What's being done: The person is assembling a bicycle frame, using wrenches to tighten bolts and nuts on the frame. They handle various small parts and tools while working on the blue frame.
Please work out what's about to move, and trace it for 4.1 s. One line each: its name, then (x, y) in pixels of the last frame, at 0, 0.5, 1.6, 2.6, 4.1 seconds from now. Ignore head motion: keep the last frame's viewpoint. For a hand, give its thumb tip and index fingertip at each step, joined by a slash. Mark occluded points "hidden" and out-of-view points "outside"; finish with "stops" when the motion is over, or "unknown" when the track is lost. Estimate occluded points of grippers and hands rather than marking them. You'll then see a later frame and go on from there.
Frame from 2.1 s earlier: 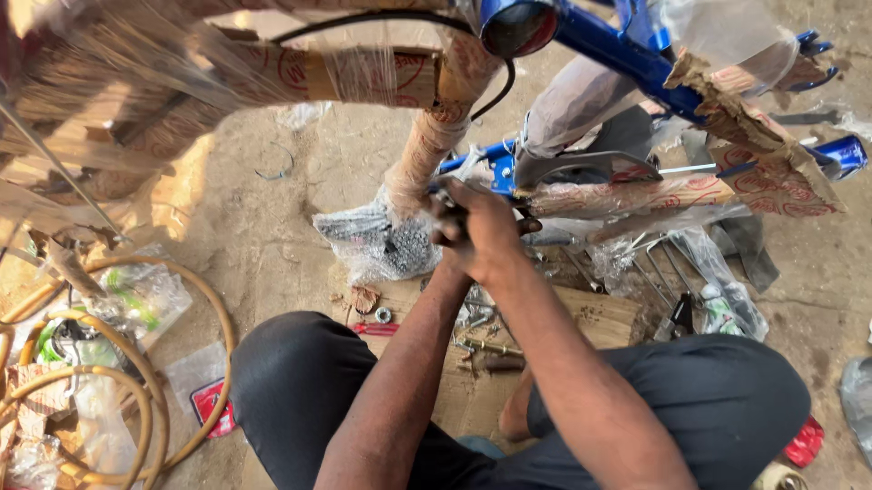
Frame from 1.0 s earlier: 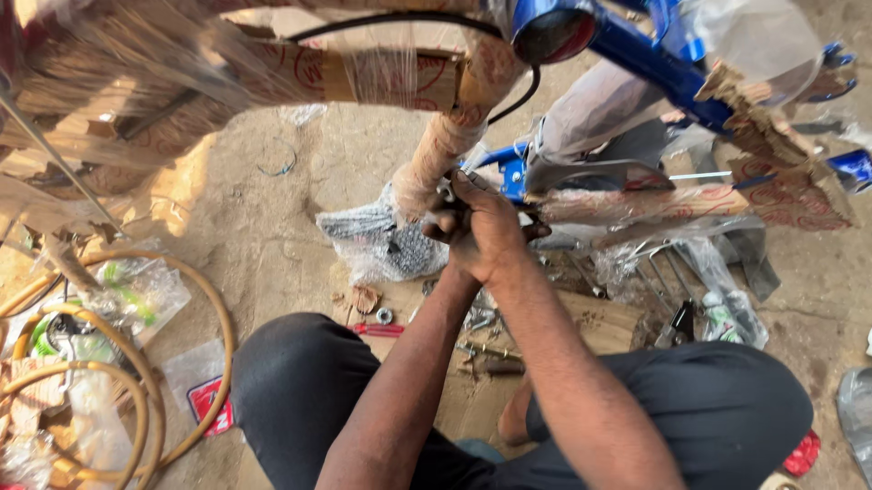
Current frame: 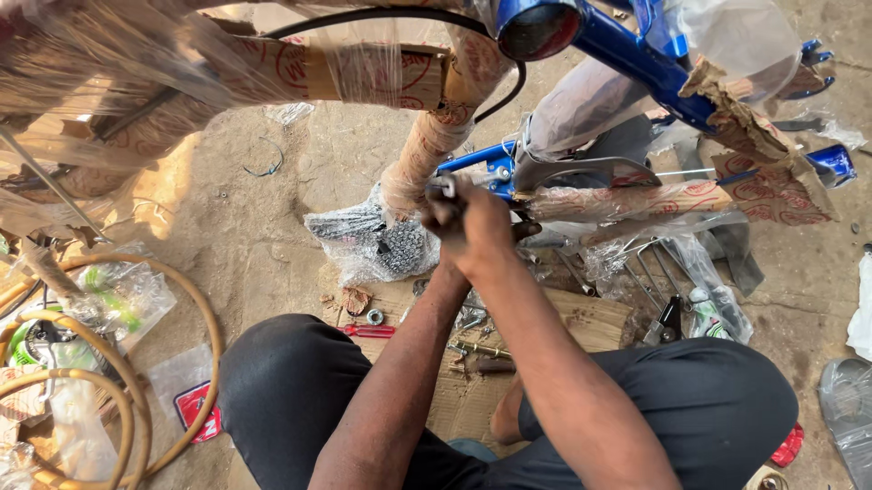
silver open-ended wrench: (461, 186) (488, 198) (505, 204) (504, 206) (465, 192)
left hand: (493, 218)/(481, 209) (510, 225)/(494, 208) (501, 229)/(497, 221) (504, 235)/(496, 216) (488, 217)/(480, 204)
right hand: (470, 173)/(453, 182) (476, 190)/(466, 199) (502, 219)/(492, 224) (499, 216)/(485, 223) (467, 197)/(451, 208)

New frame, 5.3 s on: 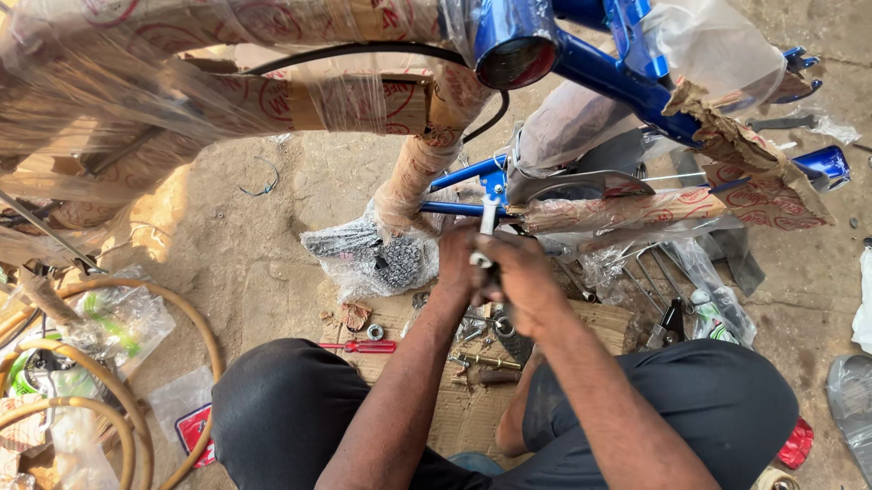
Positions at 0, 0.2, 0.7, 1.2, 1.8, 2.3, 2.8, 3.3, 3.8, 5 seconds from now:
silver open-ended wrench: (486, 229) (505, 220) (502, 221) (485, 221) (498, 221) (462, 225) (461, 200) (462, 192) (463, 203) (460, 190)
left hand: (488, 240)/(486, 231) (504, 246)/(491, 239) (502, 260)/(495, 242) (502, 251)/(496, 234) (502, 243)/(495, 236) (497, 240)/(488, 231) (496, 237)/(485, 229) (432, 221)/(418, 222) (484, 223)/(478, 219) (428, 226)/(442, 212)
right hand: (478, 233)/(469, 245) (507, 228)/(492, 236) (499, 234)/(488, 242) (484, 229)/(471, 237) (493, 233)/(480, 241) (466, 229)/(456, 237) (457, 207)/(443, 218) (449, 190)/(432, 200) (463, 195)/(445, 202) (455, 186)/(434, 196)

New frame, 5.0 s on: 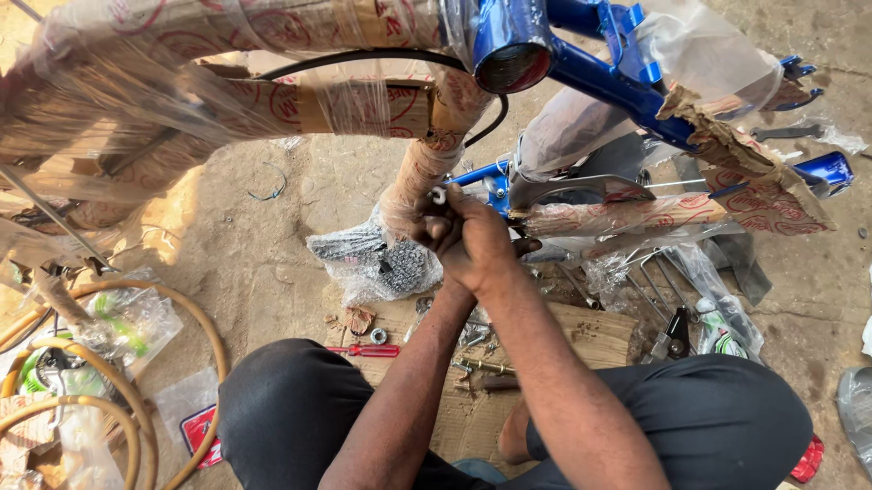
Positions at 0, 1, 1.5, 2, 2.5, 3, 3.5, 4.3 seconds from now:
silver open-ended wrench: (463, 195) (504, 222) (501, 229) (484, 231) (493, 221) (463, 198) (456, 207) (465, 224)
left hand: (432, 231)/(446, 217) (506, 255)/(498, 240) (504, 248)/(494, 246) (486, 239)/(486, 239) (467, 224)/(483, 224) (450, 218)/(460, 217) (462, 221)/(469, 215) (470, 232)/(478, 233)
right hand: (458, 191)/(437, 201) (501, 227)/(486, 236) (500, 242)/(485, 249) (480, 236)/(468, 245) (494, 228)/(481, 233) (450, 197)/(433, 203) (465, 196)/(446, 196) (465, 228)/(449, 238)

